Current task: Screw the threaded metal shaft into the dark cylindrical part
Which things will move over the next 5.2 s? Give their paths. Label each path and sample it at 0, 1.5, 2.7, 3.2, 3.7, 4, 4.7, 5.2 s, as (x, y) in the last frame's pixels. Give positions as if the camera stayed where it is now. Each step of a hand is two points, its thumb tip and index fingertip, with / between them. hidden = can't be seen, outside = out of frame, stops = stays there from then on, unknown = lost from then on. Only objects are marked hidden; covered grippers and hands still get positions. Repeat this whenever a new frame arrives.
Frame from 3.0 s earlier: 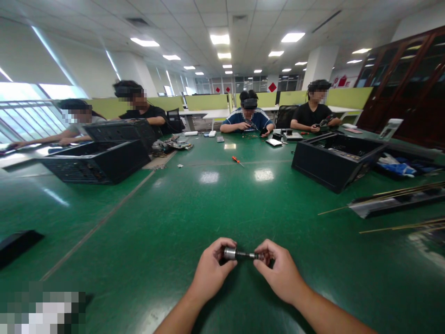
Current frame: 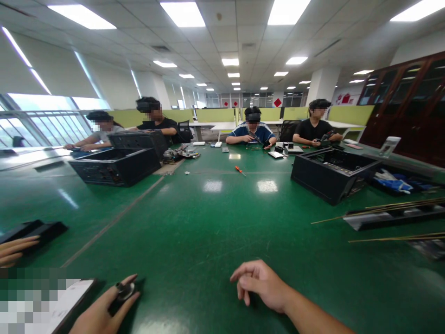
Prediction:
threaded metal shaft with cylindrical collar: (124, 291) (239, 254) (237, 253) (237, 252) (236, 250) stops
small dark metal ring nut: hidden (252, 256) (252, 255) (253, 254) (254, 251) (255, 250) stops
left hand: (144, 288)/(142, 276) (243, 263)/(244, 252) (242, 262)/(242, 250) (242, 261)/(242, 249) (242, 259)/(242, 247) stops
right hand: (237, 281)/(230, 285) (248, 260)/(245, 255) (248, 257)/(246, 256) (247, 256)/(247, 256) (249, 253)/(247, 254) (250, 253)/(248, 252) (252, 252)/(249, 248) (253, 251)/(250, 248)

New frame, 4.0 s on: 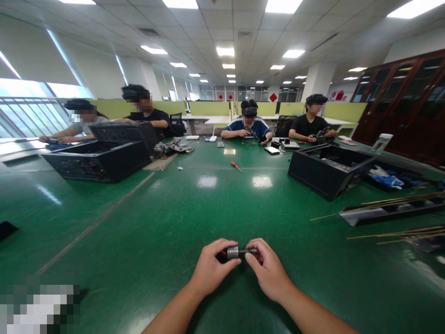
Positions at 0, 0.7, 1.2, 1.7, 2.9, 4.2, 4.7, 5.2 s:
threaded metal shaft with cylindrical collar: (234, 252) (234, 252) (233, 251) (229, 245) (109, 313) (109, 313) (109, 313) (172, 288)
small dark metal ring nut: (253, 250) (253, 248) (254, 247) (254, 242) (229, 299) hidden hidden hidden
left hand: (239, 260)/(239, 247) (238, 258)/(238, 246) (237, 258)/(237, 246) (234, 250)/(232, 238) unknown
right hand: (248, 254)/(245, 252) (250, 253)/(247, 248) (251, 251)/(248, 248) (255, 241)/(252, 244) (230, 295)/(227, 301) (233, 302)/(222, 301) (230, 307)/(221, 302) (230, 304)/(222, 283)

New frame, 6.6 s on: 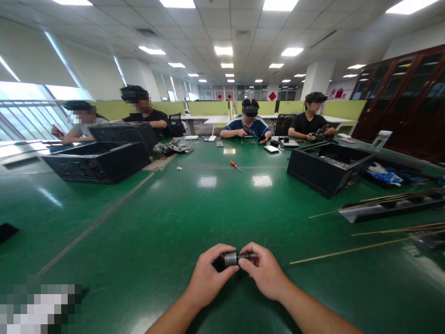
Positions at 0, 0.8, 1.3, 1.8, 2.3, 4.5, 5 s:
threaded metal shaft with cylindrical collar: (232, 259) (231, 256) (228, 256) (226, 255) (214, 243) (112, 298) (112, 298)
left hand: (236, 266)/(236, 253) (233, 262)/(233, 250) (230, 261)/(230, 251) (228, 259)/(228, 251) (219, 244)/(216, 235) unknown
right hand: (240, 262)/(239, 259) (241, 258)/(241, 253) (241, 256)/(242, 255) (242, 252)/(243, 253) (245, 247)/(246, 263) (246, 255)/(231, 250) (245, 260)/(231, 252)

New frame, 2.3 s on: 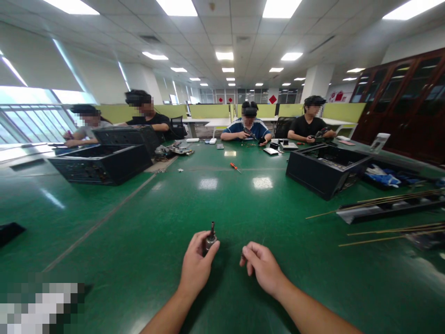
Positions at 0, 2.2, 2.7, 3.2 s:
threaded metal shaft with cylindrical collar: (211, 240) (116, 291) (116, 291) hidden
right hand: (242, 245)/(243, 261) (243, 253)/(229, 249) (241, 258)/(229, 251) (237, 269)/(227, 256)

